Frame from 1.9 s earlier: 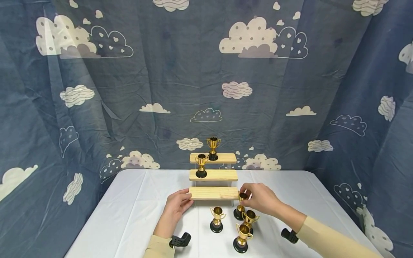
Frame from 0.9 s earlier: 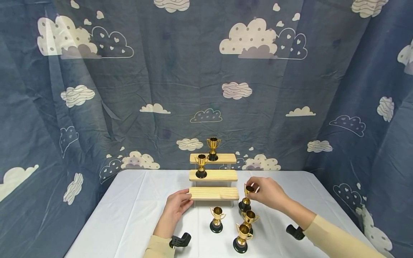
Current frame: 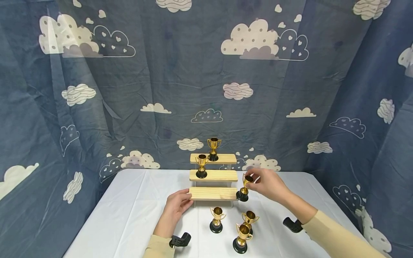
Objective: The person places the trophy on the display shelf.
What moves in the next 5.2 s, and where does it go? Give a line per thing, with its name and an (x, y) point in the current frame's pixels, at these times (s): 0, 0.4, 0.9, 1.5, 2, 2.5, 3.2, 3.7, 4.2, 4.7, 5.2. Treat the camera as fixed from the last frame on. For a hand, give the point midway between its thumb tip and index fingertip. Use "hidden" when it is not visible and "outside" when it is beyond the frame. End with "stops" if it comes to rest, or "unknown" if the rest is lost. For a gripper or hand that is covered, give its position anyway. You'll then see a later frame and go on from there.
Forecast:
small gold trophy with black base: (245, 188) (242, 185) (238, 180) (233, 174) (231, 170) (228, 168) (224, 167) stops
right hand: (251, 180) (248, 176) (243, 171) (238, 166) (236, 162) (233, 160) (229, 159) (228, 159) (228, 158) (228, 158) (234, 158)

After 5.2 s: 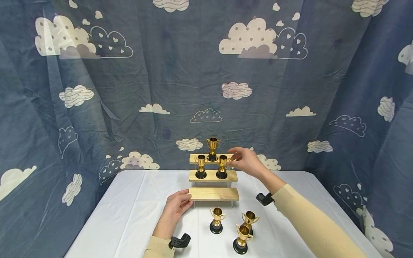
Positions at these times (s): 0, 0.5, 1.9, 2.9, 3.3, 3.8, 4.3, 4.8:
right hand: (233, 158) (240, 162) (224, 199) (221, 213) (222, 214) (223, 214) (222, 213) (222, 210)

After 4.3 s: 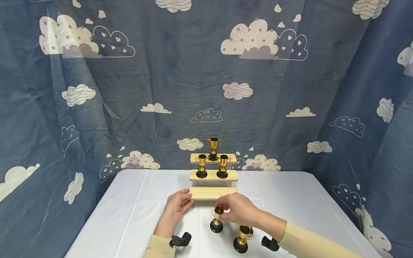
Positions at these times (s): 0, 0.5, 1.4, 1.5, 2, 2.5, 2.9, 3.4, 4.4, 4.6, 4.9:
small gold trophy with black base: (217, 220) (217, 217) (216, 207) (217, 206) (216, 198) (213, 189) (209, 185) (207, 183) (201, 184) stops
right hand: (222, 212) (223, 209) (223, 198) (223, 197) (223, 189) (220, 180) (215, 176) (213, 174) (206, 175) stops

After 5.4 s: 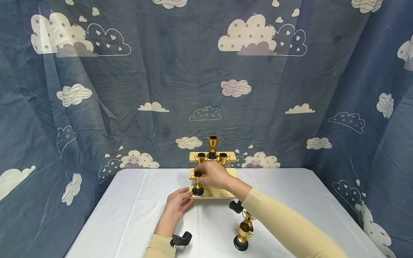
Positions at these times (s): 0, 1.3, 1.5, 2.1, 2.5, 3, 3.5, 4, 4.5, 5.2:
right hand: (203, 175) (212, 168) (214, 170) (227, 179) (234, 184) (242, 193) (251, 206) (251, 218) (247, 226) (248, 228)

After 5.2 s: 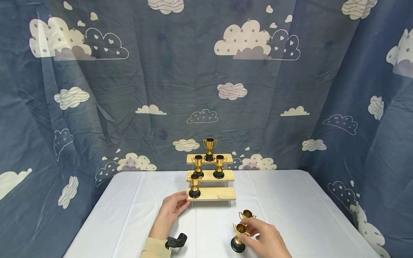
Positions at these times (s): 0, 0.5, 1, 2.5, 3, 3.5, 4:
small gold trophy with black base: (239, 238) (239, 238) (241, 237) (241, 216) (238, 207) (235, 197) (229, 186)
right hand: (244, 229) (243, 229) (245, 227) (246, 208) (243, 197) (240, 187) (234, 176)

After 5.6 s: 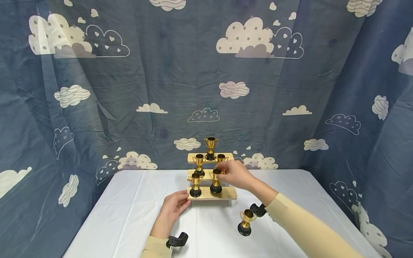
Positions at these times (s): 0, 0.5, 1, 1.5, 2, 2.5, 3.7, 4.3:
right hand: (221, 173) (218, 176) (218, 176) (217, 176) (217, 176) (219, 175) (233, 178) (246, 190)

